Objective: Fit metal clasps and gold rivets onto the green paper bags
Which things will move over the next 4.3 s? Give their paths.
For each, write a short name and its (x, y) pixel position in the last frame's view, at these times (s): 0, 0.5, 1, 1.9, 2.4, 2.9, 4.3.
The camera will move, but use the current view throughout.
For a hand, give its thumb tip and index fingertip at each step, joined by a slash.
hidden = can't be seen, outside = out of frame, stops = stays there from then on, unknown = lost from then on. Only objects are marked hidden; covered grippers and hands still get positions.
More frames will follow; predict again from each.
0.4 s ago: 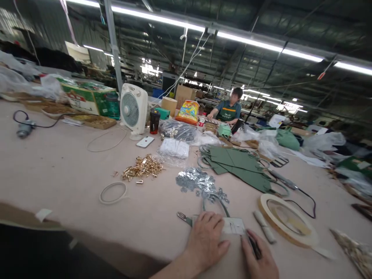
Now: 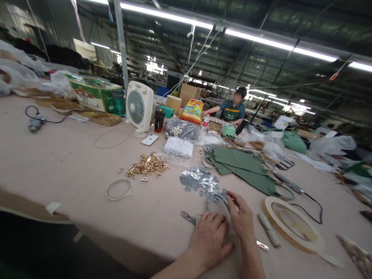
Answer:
beige bag panels with green handle: (224, 254) (225, 249) (224, 256) (229, 264) (229, 264) (228, 264) (225, 260)
small silver metal plate: hidden (233, 199) (231, 200) (229, 226) (226, 225) (225, 227) (224, 229)
left hand: (235, 246)/(231, 226) (233, 243)/(233, 224) (232, 242)/(230, 221) (232, 243)/(229, 221) (232, 242)/(228, 223) (232, 241)/(228, 223) (224, 220)/(222, 222)
right hand: (231, 200)/(230, 195) (235, 199)/(233, 198) (232, 200)/(232, 200) (233, 227)/(230, 230) (229, 227)/(227, 230) (229, 227)/(227, 230) (230, 231)/(228, 234)

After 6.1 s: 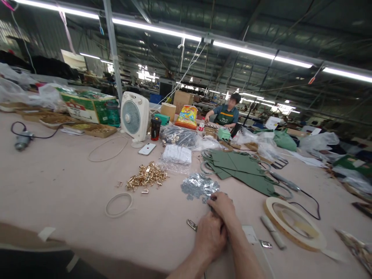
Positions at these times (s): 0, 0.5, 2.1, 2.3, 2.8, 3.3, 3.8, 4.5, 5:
beige bag panels with green handle: (231, 260) (232, 261) (245, 266) (243, 267) (241, 264) (242, 262) (240, 262) (238, 262) (241, 263)
small silver metal plate: (210, 199) (211, 199) (312, 246) (307, 245) (290, 240) (283, 234) (274, 233) (262, 235) (250, 237)
left hand: (225, 226)/(227, 225) (224, 226)/(225, 227) (238, 234)/(247, 232) (260, 254)/(258, 239) (258, 243)/(252, 235) (256, 241)/(252, 235) (255, 244)/(250, 234) (259, 258)/(248, 240) (229, 257)/(229, 245)
right hand: (210, 201)/(211, 200) (210, 199)/(210, 198) (275, 232)/(270, 234) (274, 232)/(270, 235) (268, 234)/(263, 228) (263, 233)/(257, 230) (255, 233)/(250, 232) (258, 238)/(255, 231) (262, 213)/(257, 207)

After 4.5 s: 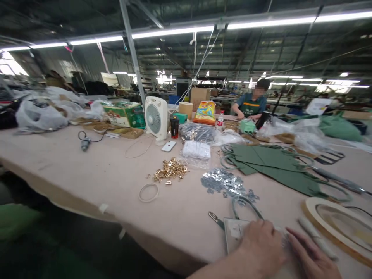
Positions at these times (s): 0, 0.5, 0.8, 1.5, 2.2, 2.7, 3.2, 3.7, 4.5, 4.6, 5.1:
beige bag panels with green handle: (264, 260) (267, 260) (255, 255) (256, 244) (256, 246) (253, 240) (252, 242) (258, 266) (259, 266) (261, 265) (262, 264)
small silver metal plate: (282, 229) (267, 229) stops
small silver metal plate: hidden hidden hidden hidden hidden hidden (231, 179) (254, 168) (254, 215) (245, 217) (238, 224)
left hand: (290, 259)/(277, 239) (252, 251)/(252, 239) (252, 251)/(250, 238) (249, 249)/(246, 234) (246, 243)/(249, 221) (247, 245)/(245, 235) (245, 241)/(244, 235) (247, 238)/(248, 226) (237, 240)/(237, 231) (237, 239)/(237, 233) (236, 234)/(237, 237)
right hand: (290, 239)/(287, 231) (294, 211)/(289, 204) (253, 187)/(250, 184) (224, 181)/(224, 176) (208, 194)/(210, 178) (236, 171)/(232, 168) (231, 180)/(230, 181) (255, 167)/(254, 168) (257, 221)/(255, 213) (247, 222)/(245, 216) (241, 225)/(239, 220)

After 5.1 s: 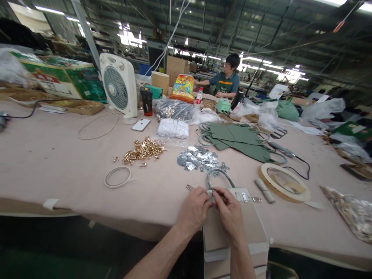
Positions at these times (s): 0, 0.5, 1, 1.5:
small silver metal plate: (213, 193) (207, 199) (206, 198) (209, 201)
left hand: (210, 202)/(212, 204) (212, 208)/(212, 199) stops
right hand: (215, 194)/(213, 190) (211, 199)/(207, 197) (209, 199)/(207, 196) (217, 202)/(215, 195)

